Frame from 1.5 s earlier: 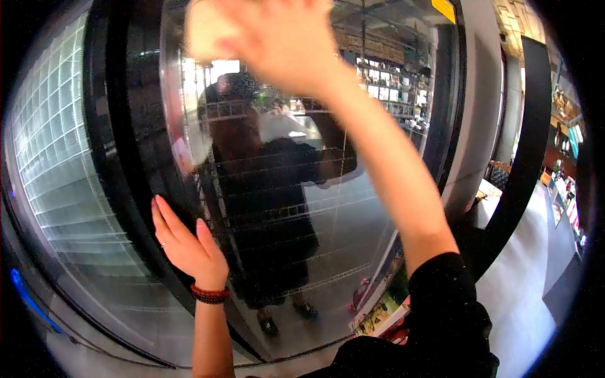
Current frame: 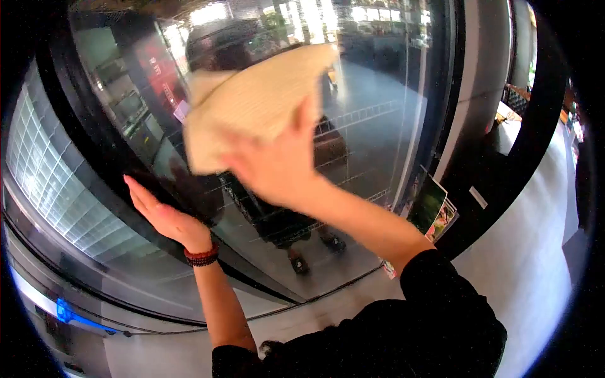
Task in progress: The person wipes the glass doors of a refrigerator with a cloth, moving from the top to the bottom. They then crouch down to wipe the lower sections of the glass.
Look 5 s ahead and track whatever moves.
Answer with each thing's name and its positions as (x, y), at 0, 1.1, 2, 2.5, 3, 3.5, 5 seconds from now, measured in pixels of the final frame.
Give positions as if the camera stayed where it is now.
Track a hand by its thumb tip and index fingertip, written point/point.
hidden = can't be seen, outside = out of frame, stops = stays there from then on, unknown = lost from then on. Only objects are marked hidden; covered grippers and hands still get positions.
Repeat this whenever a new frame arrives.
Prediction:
beige cleaning cloth: (257, 109) (455, 91) (426, 161) (312, 181) (118, 207) (233, 251) (222, 250)
left hand: (154, 205)/(125, 177) (169, 180)/(135, 171) (164, 186)/(136, 177) (167, 199)/(137, 186) (192, 304)/(173, 285) (223, 301)/(211, 286) (233, 238)/(208, 237)
right hand: (229, 157)/(221, 124) (443, 95)/(456, 79) (406, 177)/(414, 158) (299, 218)/(295, 203) (117, 195)/(97, 158) (248, 269)/(239, 264) (416, 173)/(433, 156)

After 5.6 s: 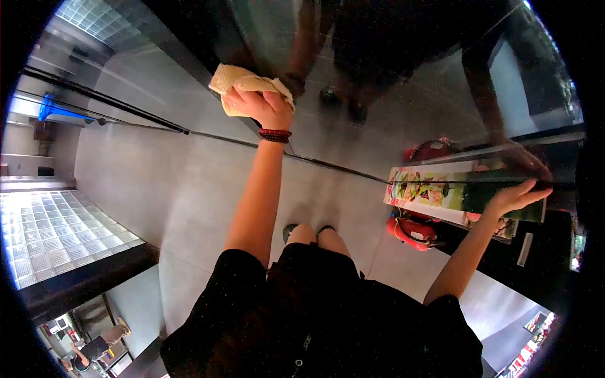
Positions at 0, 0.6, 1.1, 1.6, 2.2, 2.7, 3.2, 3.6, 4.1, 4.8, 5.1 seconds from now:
beige cleaning cloth: (251, 90) (275, 133) (285, 147) (291, 151) (289, 129) (351, 118) (358, 152) (379, 155) (377, 148) (376, 160) (416, 169)
left hand: (258, 87)/(237, 75) (281, 133)/(266, 125) (281, 148)/(273, 143) (277, 150)/(283, 143) (305, 129)/(290, 118) (377, 123)/(382, 114) (362, 164)/(363, 162) (375, 162)/(383, 162) (342, 141)/(347, 135) (349, 138)/(353, 132) (350, 141)/(350, 129)
right hand: (534, 178)/(550, 189) (503, 179)/(525, 185) (507, 192)/(524, 189) (504, 188)/(521, 186) (515, 185)/(525, 182) (506, 188)/(517, 183) (477, 189)/(489, 187) (364, 186)/(364, 182) (367, 155)/(358, 146) (372, 164)/(365, 157) (402, 165)/(406, 156)

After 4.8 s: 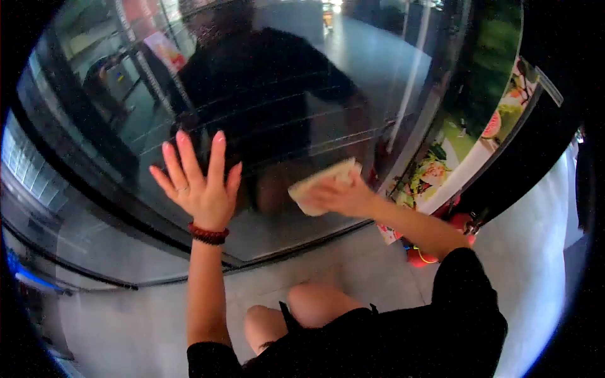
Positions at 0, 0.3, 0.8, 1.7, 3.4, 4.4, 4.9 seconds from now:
beige cleaning cloth: (325, 186) (379, 135) (390, 155) (401, 179) (307, 239) (301, 208) (265, 136)
left hand: (235, 157)/(221, 132) (237, 158)/(216, 132) (240, 160)/(214, 129) (242, 158)/(215, 128) (243, 158)/(216, 127) (237, 158)/(220, 130) (219, 183)/(183, 149)
right hand: (326, 196)/(306, 192) (358, 151)/(349, 130) unknown

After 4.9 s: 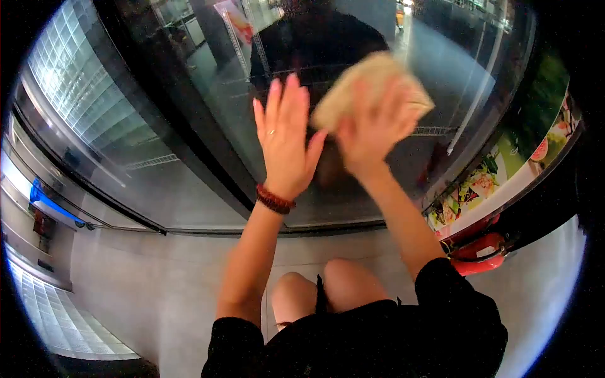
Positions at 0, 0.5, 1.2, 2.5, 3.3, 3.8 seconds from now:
beige cleaning cloth: (372, 96) (267, 56) (314, 130) hidden hidden hidden
left hand: (321, 126)/(303, 84) (237, 134)/(193, 120) (214, 145)/(179, 127) unknown
right hand: (341, 113)/(359, 77) (264, 91)/(238, 62) (335, 147)/(301, 137) unknown

